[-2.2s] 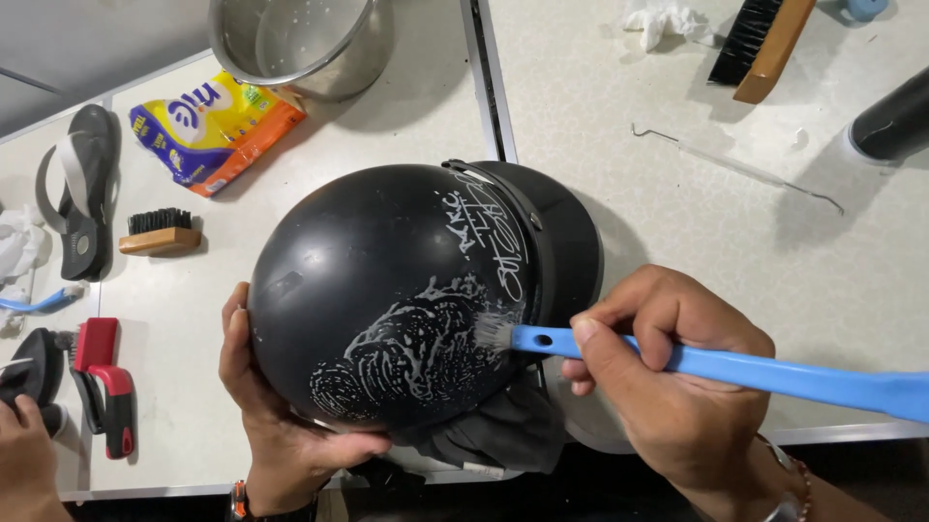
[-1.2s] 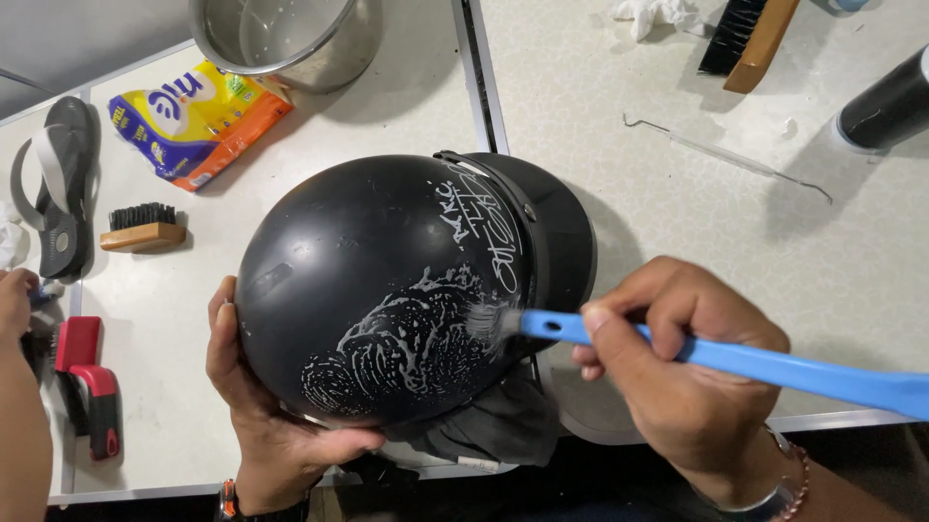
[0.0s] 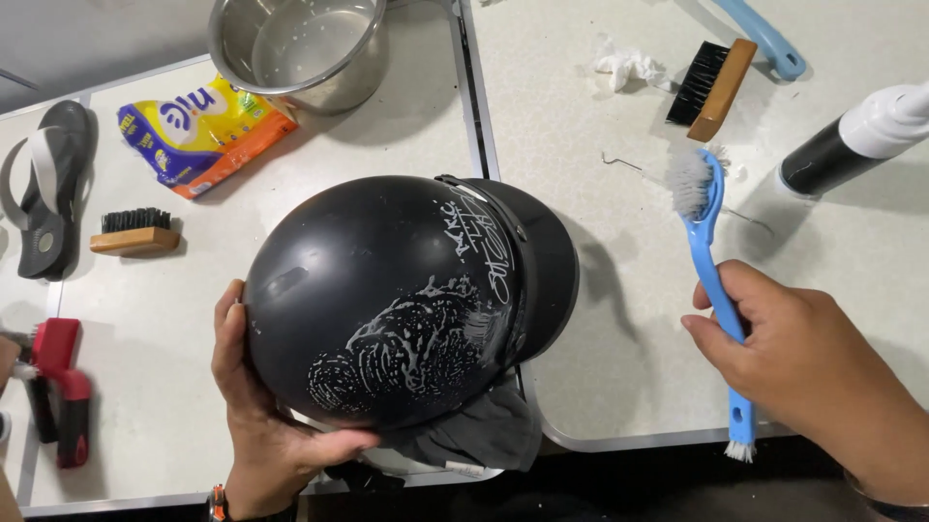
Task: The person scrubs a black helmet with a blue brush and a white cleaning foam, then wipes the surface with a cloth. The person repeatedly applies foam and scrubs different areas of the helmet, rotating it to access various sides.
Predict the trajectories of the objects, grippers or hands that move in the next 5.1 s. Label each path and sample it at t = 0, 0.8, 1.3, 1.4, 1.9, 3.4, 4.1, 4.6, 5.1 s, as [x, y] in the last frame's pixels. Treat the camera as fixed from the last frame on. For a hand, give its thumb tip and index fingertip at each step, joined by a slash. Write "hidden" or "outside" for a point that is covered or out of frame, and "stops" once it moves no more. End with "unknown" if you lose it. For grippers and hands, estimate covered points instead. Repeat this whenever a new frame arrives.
black helmet: [402, 302] [404, 293] [409, 286] [404, 293] [374, 301] [383, 301] [384, 306] [384, 310] [378, 314]
long blue double-ended brush: [720, 297] [698, 291] stops
grey cloth: [476, 435] [457, 440] [438, 452] [426, 470] [563, 446] [488, 437] [444, 461] [410, 478] [428, 464]
left hand: [370, 445]/[231, 311] [349, 420]/[245, 342] [318, 400]/[308, 357] [309, 402]/[324, 371] [214, 384]/[265, 335] [238, 383]/[289, 322] stops
right hand: [691, 325]/[708, 332] [507, 446]/[530, 431] [503, 382]/[507, 386] [459, 431]/[466, 431] [676, 389]/[664, 365] [538, 333]/[545, 334] [465, 374]/[468, 356] [438, 404]/[437, 379] [439, 335]/[440, 322]

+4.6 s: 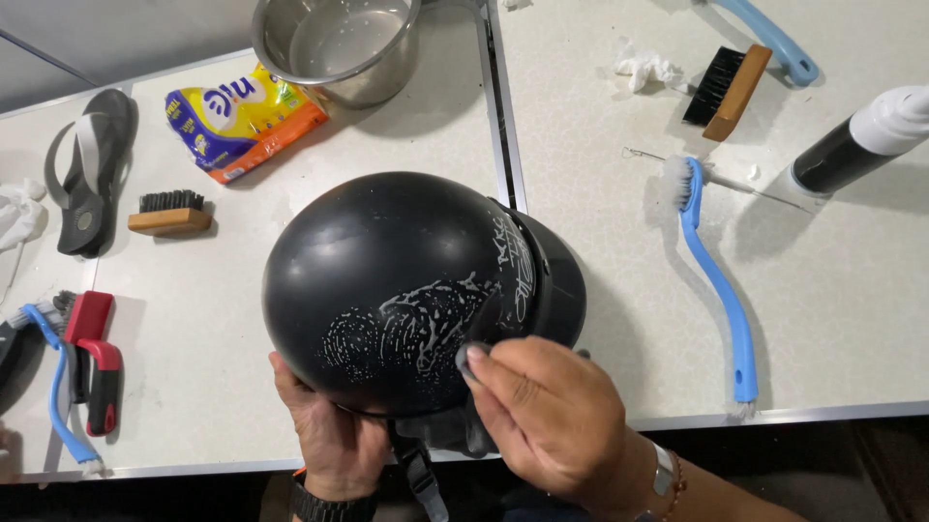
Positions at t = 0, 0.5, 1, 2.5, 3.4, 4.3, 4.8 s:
black helmet: [412, 293] [408, 296] [418, 295] [418, 281] [404, 288] [404, 281] [397, 282]
grey cloth: [467, 413] [492, 392] [433, 414] [446, 382] [442, 414] [501, 395] [466, 407]
left hand: [275, 356]/[321, 306] [274, 357]/[323, 307] [274, 357]/[331, 302] [163, 344]/[171, 321] [88, 378]/[106, 350] [266, 356]/[337, 302] [258, 360]/[304, 298]
right hand: [477, 368]/[479, 341] [482, 300]/[483, 289] [449, 397]/[437, 370] [297, 430]/[324, 445] [430, 359]/[428, 322] [395, 450]/[418, 458] [494, 439]/[492, 376]

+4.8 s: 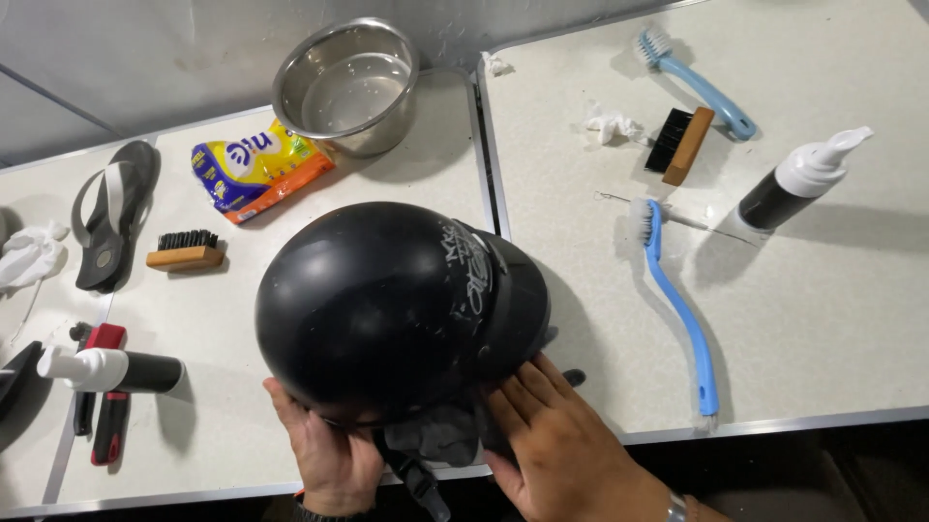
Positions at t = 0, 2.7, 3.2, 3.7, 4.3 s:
black helmet: [395, 312] [421, 309] [421, 309] [421, 309] [434, 307]
long blue double-ended brush: [679, 306] [679, 306] [679, 306] [676, 304] [696, 338]
grey cloth: [457, 428] [478, 429] stops
black foam bottle with white pump: [793, 186] [616, 342] [852, 262] [816, 277] [816, 277]
left hand: [268, 382]/[310, 327] [19, 452]/[26, 461] outside outside/[465, 517] [338, 317]/[352, 258]
right hand: [483, 457]/[481, 397] [601, 359]/[624, 237] [807, 274]/[921, 199] [675, 353]/[698, 340] [597, 351]/[654, 327]

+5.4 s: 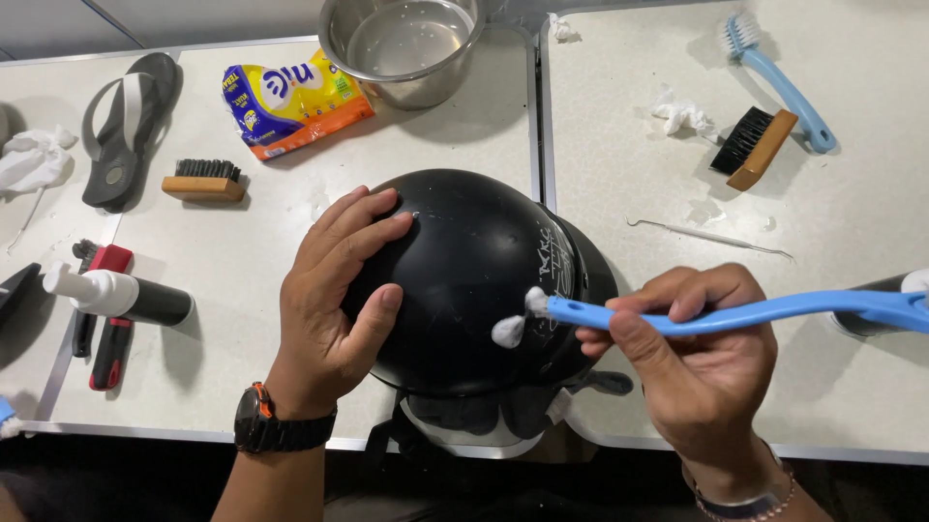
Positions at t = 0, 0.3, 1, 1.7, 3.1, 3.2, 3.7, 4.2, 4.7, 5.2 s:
black helmet: [464, 281] [466, 282] [468, 280] [481, 276] [480, 274] [483, 276] [479, 280] [478, 279] [486, 277] [487, 276]
long blue double-ended brush: [769, 309] [747, 297] [738, 341] [449, 472] [183, 489] [370, 440] [447, 437] [599, 417] [460, 469] [354, 485]
left hand: [395, 284]/[406, 221] [398, 286]/[406, 224] [395, 285]/[405, 222] [359, 273]/[403, 225] [364, 272]/[399, 227] [371, 270]/[403, 227] stops
right hand: [616, 318]/[667, 316] [606, 318]/[653, 322] [588, 340]/[647, 340] [501, 385]/[553, 413] [486, 384]/[532, 444] [539, 334]/[598, 366] [558, 380]/[617, 403] [544, 386]/[603, 394] [481, 383]/[531, 406] [483, 391]/[531, 410]

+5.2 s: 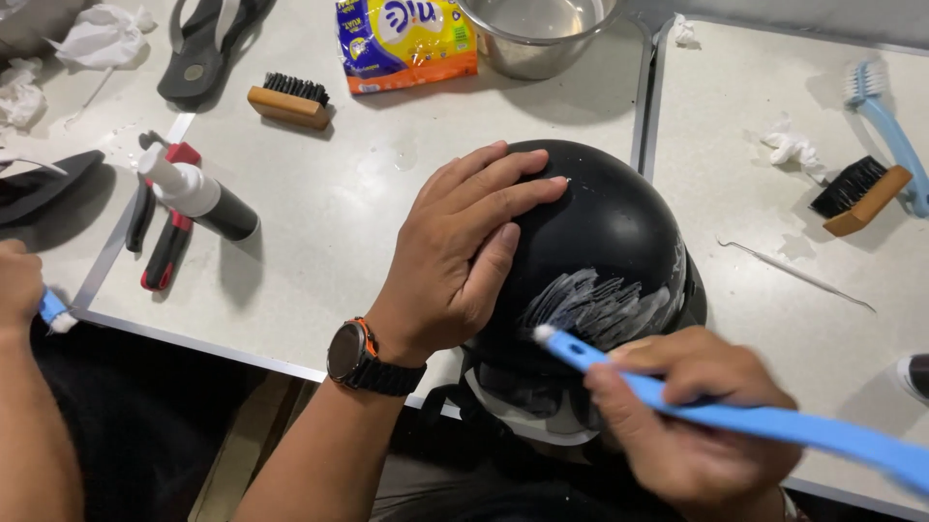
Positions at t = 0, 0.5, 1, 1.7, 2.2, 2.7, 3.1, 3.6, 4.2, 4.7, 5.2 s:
black helmet: [575, 261] [587, 260] [609, 258] [615, 260] stops
long blue double-ended brush: [769, 422] [745, 503] [908, 462] [884, 433] [877, 417] [874, 410] [875, 414] [889, 413] stops
right hand: [597, 371]/[658, 399] [613, 416]/[681, 454] [742, 396]/[819, 424] [709, 373]/[780, 398] [721, 373]/[785, 391] [722, 369]/[779, 390] [709, 375]/[773, 392] [716, 363]/[779, 386] [707, 371]/[777, 393] [718, 366]/[782, 388] [720, 370]/[780, 392]

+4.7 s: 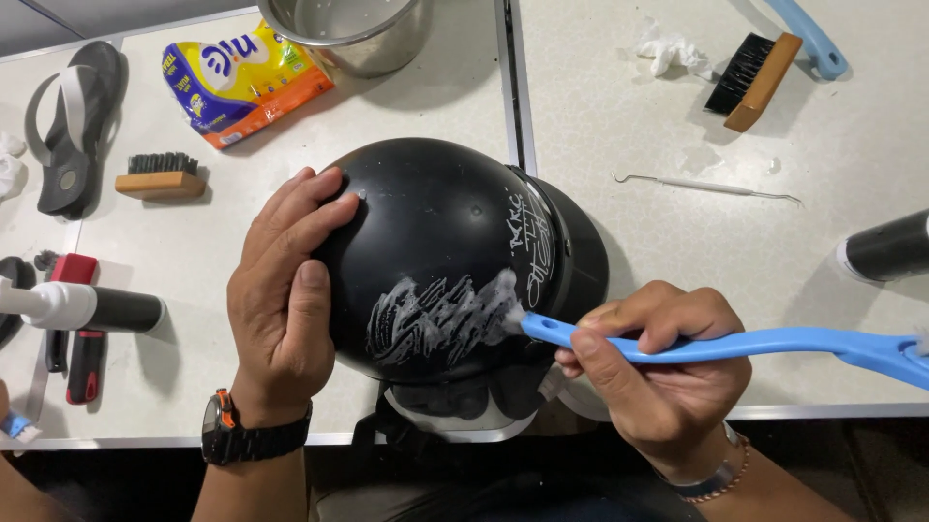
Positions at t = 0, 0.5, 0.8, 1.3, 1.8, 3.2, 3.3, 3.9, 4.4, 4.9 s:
long blue double-ended brush: [748, 344] [750, 340] [746, 363] [746, 374] [684, 471] [616, 463] [653, 473] [649, 481] [651, 492] [714, 488]
right hand: [580, 336]/[640, 345] [586, 338]/[644, 348] [570, 355]/[628, 366] [570, 360]/[629, 371] [602, 397]/[648, 429] [582, 445]/[590, 457] [592, 398]/[614, 426] [570, 416]/[597, 442] [579, 431]/[605, 455] [611, 404]/[620, 417]

